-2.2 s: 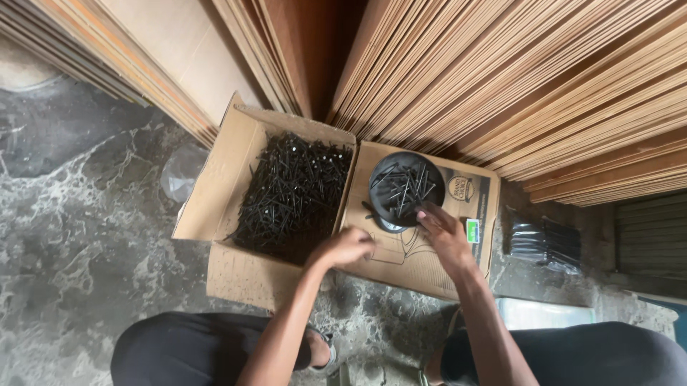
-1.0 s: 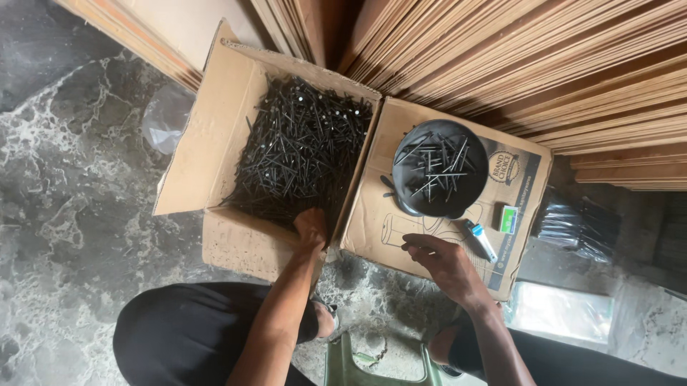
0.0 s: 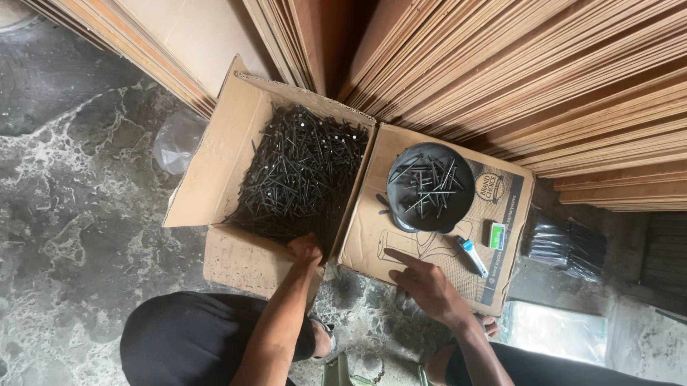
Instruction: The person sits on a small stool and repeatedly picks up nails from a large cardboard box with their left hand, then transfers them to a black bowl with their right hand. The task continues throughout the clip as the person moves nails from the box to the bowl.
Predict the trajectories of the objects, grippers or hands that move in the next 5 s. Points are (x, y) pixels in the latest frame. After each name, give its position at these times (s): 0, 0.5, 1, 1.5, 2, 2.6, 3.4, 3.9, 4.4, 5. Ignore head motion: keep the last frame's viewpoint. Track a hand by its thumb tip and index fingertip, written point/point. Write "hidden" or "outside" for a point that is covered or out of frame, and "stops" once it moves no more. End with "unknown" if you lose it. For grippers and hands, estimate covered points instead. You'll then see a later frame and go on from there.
small bunch of dark nails: hidden hidden hidden hidden hidden (420, 234) (438, 261) (447, 227) hidden hidden
left hand: (315, 249)/(312, 244) (312, 242)/(309, 237) (295, 226)/(300, 238) (296, 245)/(291, 227) (300, 229)/(301, 233) (416, 243)/(425, 243) (442, 249)/(440, 254) (291, 207)/(294, 207) (292, 235)/(295, 232) (305, 225)/(304, 226)
right hand: (394, 276)/(389, 251) (426, 263)/(418, 248) (418, 266)/(411, 255) (416, 263)/(411, 254) (415, 267)/(411, 257) (436, 249)/(434, 236) (429, 265)/(431, 254) (450, 231)/(456, 221) (421, 250)/(421, 234) (423, 255)/(418, 239)

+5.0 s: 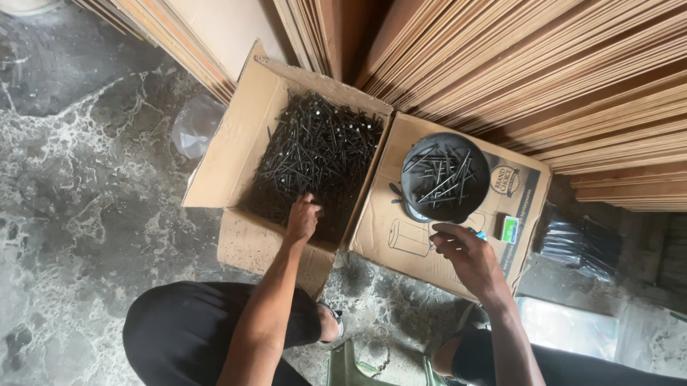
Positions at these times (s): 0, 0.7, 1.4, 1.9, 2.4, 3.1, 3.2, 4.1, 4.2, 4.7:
small bunch of dark nails: hidden hidden hidden hidden hidden (294, 181) (310, 169) (459, 240) (458, 242) (473, 238)
left hand: (318, 212)/(317, 213) (453, 218)/(446, 212) (310, 201)/(312, 198) (292, 219)/(295, 215) (293, 216)/(294, 219) (296, 183)/(301, 185) (315, 167)/(316, 169) (468, 242)/(458, 257) (464, 233)/(456, 251) (349, 166)/(345, 169)
right hand: (438, 242)/(434, 227) (441, 252)/(438, 243) (447, 233)/(460, 218) (441, 240)/(441, 227) (442, 244)/(439, 229) (444, 254)/(442, 241) (449, 256)/(445, 243) (459, 246)/(460, 238) (454, 250)/(457, 239) (464, 239)/(465, 233)

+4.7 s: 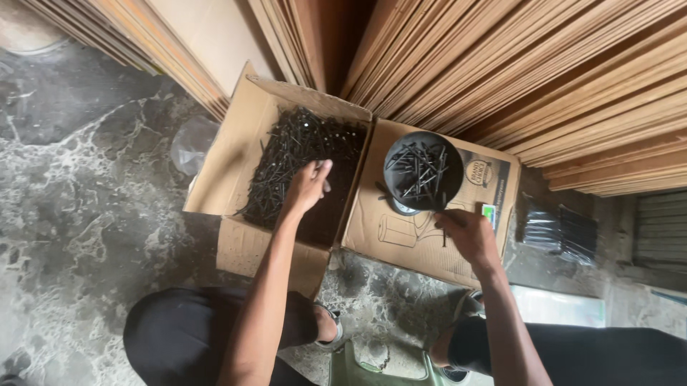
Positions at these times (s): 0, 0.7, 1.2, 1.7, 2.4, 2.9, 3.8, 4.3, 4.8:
small bunch of dark nails: hidden hidden hidden (286, 202) (398, 192) (451, 220) hidden hidden hidden
left hand: (329, 163)/(326, 168) (280, 214)/(277, 213) (292, 205)/(278, 196) (291, 212)/(290, 212) (403, 195)/(400, 195) (425, 222)/(417, 205) (303, 218)/(305, 213) (303, 224)/(304, 221) (311, 219)/(308, 214)
right hand: (435, 219)/(436, 215) (418, 219)/(413, 206) (400, 237)/(397, 226) (405, 235)/(402, 224) (417, 217)/(397, 224) (442, 219)/(439, 225) (415, 217)/(413, 203) (404, 220)/(400, 209) (394, 229)/(388, 220)

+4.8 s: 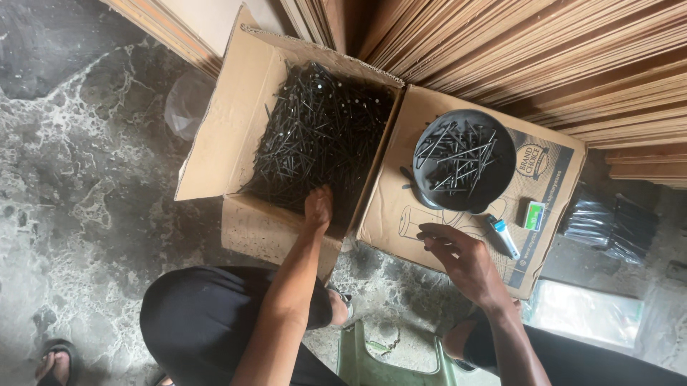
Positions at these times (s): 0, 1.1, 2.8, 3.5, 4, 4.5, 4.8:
left hand: (326, 195)/(323, 189) (335, 192)/(332, 199) (330, 206)/(330, 199) (333, 186)/(331, 189) (335, 187)/(334, 193) (349, 189)/(345, 194) (354, 185)/(345, 195)

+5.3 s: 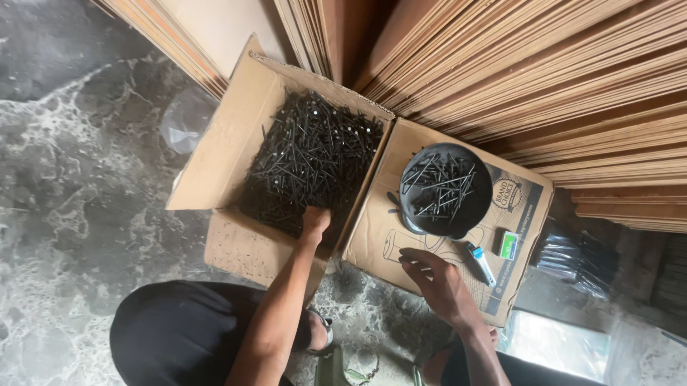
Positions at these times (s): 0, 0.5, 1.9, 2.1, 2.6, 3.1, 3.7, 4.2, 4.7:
small bunch of dark nails: hidden hidden hidden hidden hidden (375, 226) (445, 244) hidden hidden
left hand: (326, 215)/(326, 223) (421, 266)/(417, 272) (311, 182)/(293, 184) (298, 182)/(293, 185) (301, 195)/(309, 202) (376, 227)/(383, 233) (350, 215)/(353, 223) (290, 219)/(293, 218) (296, 201)/(295, 203)
right hand: (405, 267)/(400, 254) (427, 251)/(427, 242) (408, 262)/(406, 251) (408, 263)/(406, 249) (402, 268)/(401, 251) (409, 256)/(406, 241) (445, 235)/(448, 233) (433, 245)/(436, 225) (407, 278)/(404, 256)

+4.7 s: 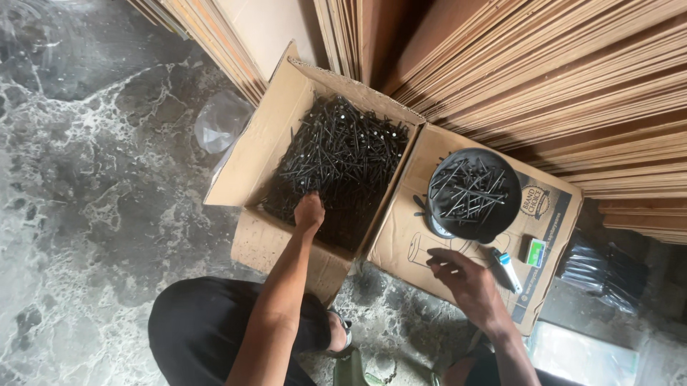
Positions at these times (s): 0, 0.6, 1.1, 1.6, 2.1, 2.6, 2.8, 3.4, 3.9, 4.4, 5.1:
small bunch of dark nails: hidden hidden (334, 192) (466, 256) (478, 235) hidden hidden hidden hidden hidden hidden
small bunch of dark nails: hidden hidden hidden hidden hidden hidden hidden hidden (350, 175) (449, 248) (484, 243)
left hand: (319, 202)/(318, 204) (325, 209)/(321, 207) (335, 191)/(341, 195) (470, 264)/(472, 266) (373, 213)/(369, 215) (324, 215)/(323, 215) (319, 207)/(317, 208) (318, 205)/(316, 205) (354, 184)/(354, 181) (454, 240)/(450, 239) (370, 209)/(371, 209)
right hand: (434, 275)/(431, 254) (432, 272)/(428, 255) (426, 276)/(424, 260) (467, 253)/(467, 245) (477, 243)/(483, 231) (463, 256)/(461, 235) (455, 265)/(450, 244) (425, 269)/(421, 251) (421, 267)/(416, 247) (450, 256)/(448, 248) (470, 247)/(494, 229)

